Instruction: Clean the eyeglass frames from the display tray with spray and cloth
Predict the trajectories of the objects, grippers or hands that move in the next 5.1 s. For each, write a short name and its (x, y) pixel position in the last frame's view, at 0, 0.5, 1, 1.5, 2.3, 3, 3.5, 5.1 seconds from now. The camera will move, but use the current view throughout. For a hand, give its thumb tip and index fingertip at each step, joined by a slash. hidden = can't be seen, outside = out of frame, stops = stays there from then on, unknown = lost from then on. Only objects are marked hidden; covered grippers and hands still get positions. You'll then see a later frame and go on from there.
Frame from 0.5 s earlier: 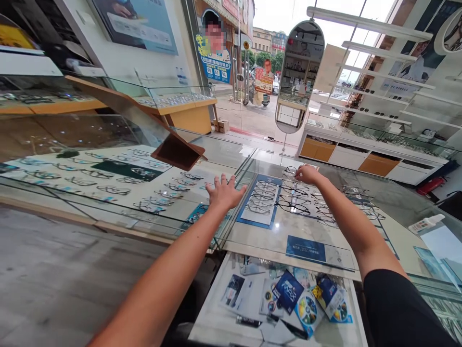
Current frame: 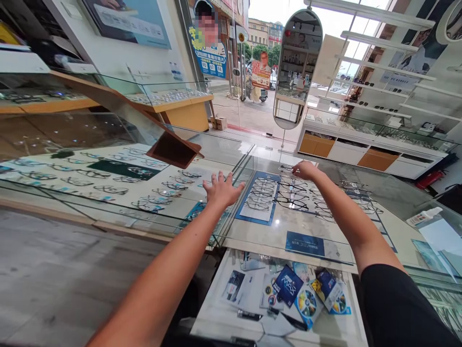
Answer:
bunch of thin wire eyeglass frames: (259, 200) (259, 200) (259, 200) (259, 200) (259, 202) (248, 285) (249, 187) (256, 188)
right hand: (293, 173)/(292, 173) (286, 178)/(284, 177) (266, 289)/(269, 286) (258, 213)/(258, 213) (256, 210)/(254, 209) (262, 276)/(259, 273) (255, 188)/(257, 192) unknown

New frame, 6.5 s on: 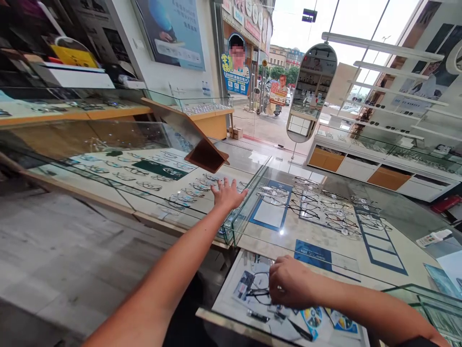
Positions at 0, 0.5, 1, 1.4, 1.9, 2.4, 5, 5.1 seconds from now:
bunch of dark eyeglass frames: (260, 288) (277, 181) (271, 182) (272, 181) (272, 182) (272, 181) (276, 185) (276, 185)
right hand: (274, 291)/(277, 298) (280, 180)/(281, 184) (276, 182)/(276, 184) stops

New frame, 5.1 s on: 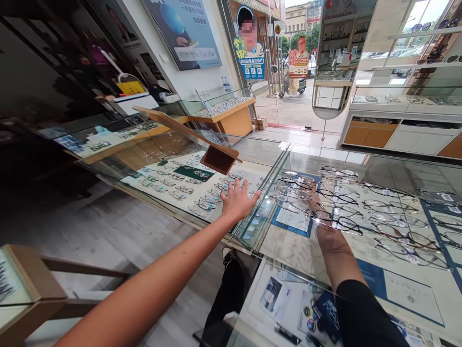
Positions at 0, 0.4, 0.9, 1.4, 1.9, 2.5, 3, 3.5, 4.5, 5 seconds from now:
round black eyeglass frame: hidden hidden (295, 209) (277, 287) (298, 159) (300, 160) (301, 162) (302, 164) (302, 164) hidden

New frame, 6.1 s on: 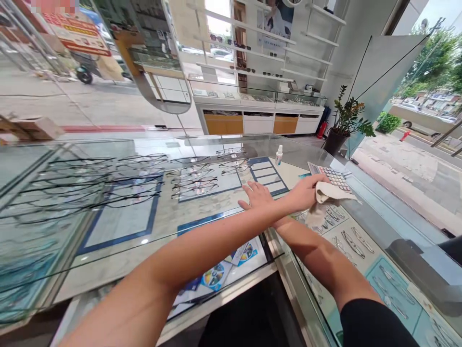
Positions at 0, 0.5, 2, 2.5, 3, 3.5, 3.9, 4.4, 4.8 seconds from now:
small white spray bottle: (279, 154) (279, 154) (279, 154) (279, 154) (284, 154) (191, 140) (64, 205) (66, 215) outside
beige cleaning cloth: (332, 193) (188, 204) (127, 224) stops
thin dark-rimmed eyeglasses: hidden hidden (246, 166) (182, 192) (161, 198) (206, 231) (223, 244) (216, 229) (209, 216)
left hand: (325, 192)/(329, 192) (205, 177)/(205, 184) (240, 168)/(243, 169) (173, 194)/(177, 194) (152, 207)/(158, 205) (198, 241)/(202, 235) (216, 253)/(219, 244) unknown
right hand: (239, 202)/(243, 186) (246, 195)/(249, 181) (245, 200)/(247, 187) (275, 172)/(279, 168) (281, 143)/(282, 143) (179, 135)/(195, 145) (18, 196)/(79, 203) (8, 222)/(69, 213) (30, 321)/(46, 296)

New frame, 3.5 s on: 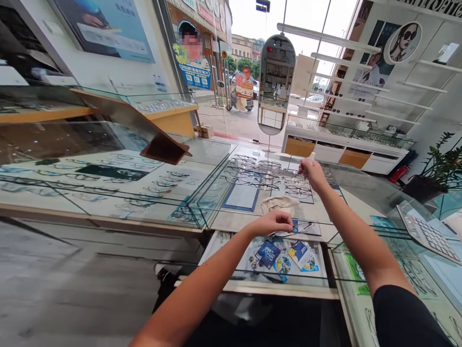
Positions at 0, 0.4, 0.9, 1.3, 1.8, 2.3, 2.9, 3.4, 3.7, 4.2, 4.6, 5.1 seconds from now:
small white spray bottle: (309, 162) (247, 181) (234, 185) stops
thin dark-rimmed eyeglasses: (297, 228) (302, 246) (302, 230) (302, 218) (302, 203) (301, 210) (295, 202) (298, 215) (302, 215) (287, 199) (292, 206) (301, 216)
left hand: (295, 233)/(291, 230) (298, 250)/(297, 244) unknown
right hand: (298, 157)/(302, 165) (234, 171)/(244, 181) (219, 181)/(231, 184) (245, 232)/(248, 223) (304, 212)/(302, 215) (298, 220)/(301, 226) (315, 207)/(313, 208) (305, 216)/(321, 198) (310, 216)/(321, 199) (311, 222)/(309, 206) (303, 225)/(300, 209) (292, 231)/(292, 222)

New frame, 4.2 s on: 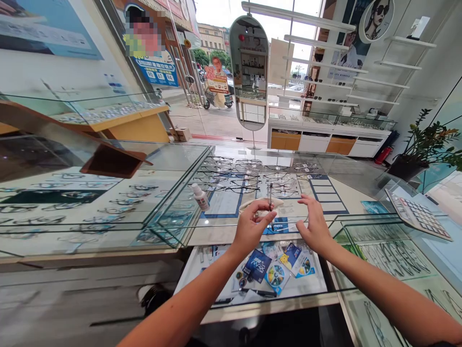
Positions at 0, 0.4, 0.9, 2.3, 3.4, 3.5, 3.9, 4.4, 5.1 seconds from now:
small white spray bottle: (201, 198) (201, 198) (201, 198) (206, 191) (264, 218) (265, 220) (268, 222) (245, 200) (182, 189)
thin dark-rimmed eyeglasses: (271, 200) (276, 206) (287, 217) (305, 203) (282, 229) (281, 230) (294, 217) (295, 217) (297, 213)
left hand: (277, 211)/(273, 209) (281, 217)/(276, 216) (289, 229)/(286, 224) (216, 183)/(212, 188) (273, 213)/(269, 219) (275, 214)/(269, 220) (278, 219)/(273, 222) (254, 200)/(249, 199) (192, 190)/(186, 186)
right hand: (301, 219)/(296, 203) (291, 225)/(287, 208) (279, 235)/(278, 224) (304, 203)/(298, 202) (285, 235)/(273, 237) (284, 236)/(272, 239) (293, 216)/(280, 217) (295, 214)/(283, 215) (298, 211)/(288, 210)

